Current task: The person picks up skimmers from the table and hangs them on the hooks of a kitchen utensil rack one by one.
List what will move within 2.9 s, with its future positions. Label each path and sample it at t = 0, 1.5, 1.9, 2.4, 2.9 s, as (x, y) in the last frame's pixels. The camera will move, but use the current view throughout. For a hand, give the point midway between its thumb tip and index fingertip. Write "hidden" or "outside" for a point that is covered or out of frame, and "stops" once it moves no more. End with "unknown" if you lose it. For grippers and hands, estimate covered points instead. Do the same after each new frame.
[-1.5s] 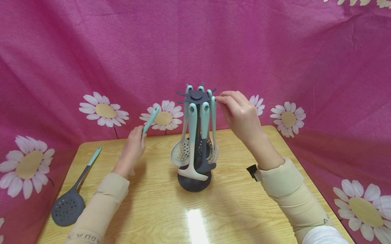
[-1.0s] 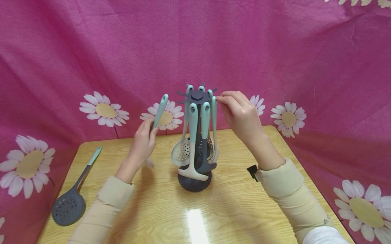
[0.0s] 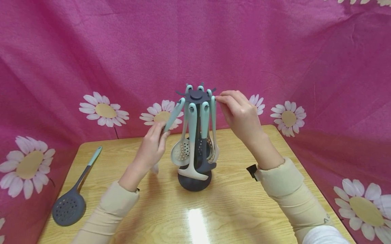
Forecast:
white skimmer with mint handle: (167, 127) (178, 131) stops
left hand: (172, 128) (185, 133) (167, 128) (126, 135) (108, 149)

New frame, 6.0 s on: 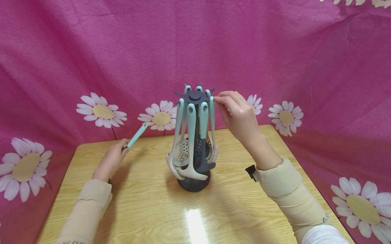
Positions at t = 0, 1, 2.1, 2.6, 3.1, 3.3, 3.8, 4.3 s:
dark gray skimmer with mint handle: (125, 148) (150, 121) (164, 120) (168, 121) (172, 123) stops
left hand: (135, 145) (157, 119) (170, 119) (174, 121) (177, 123) stops

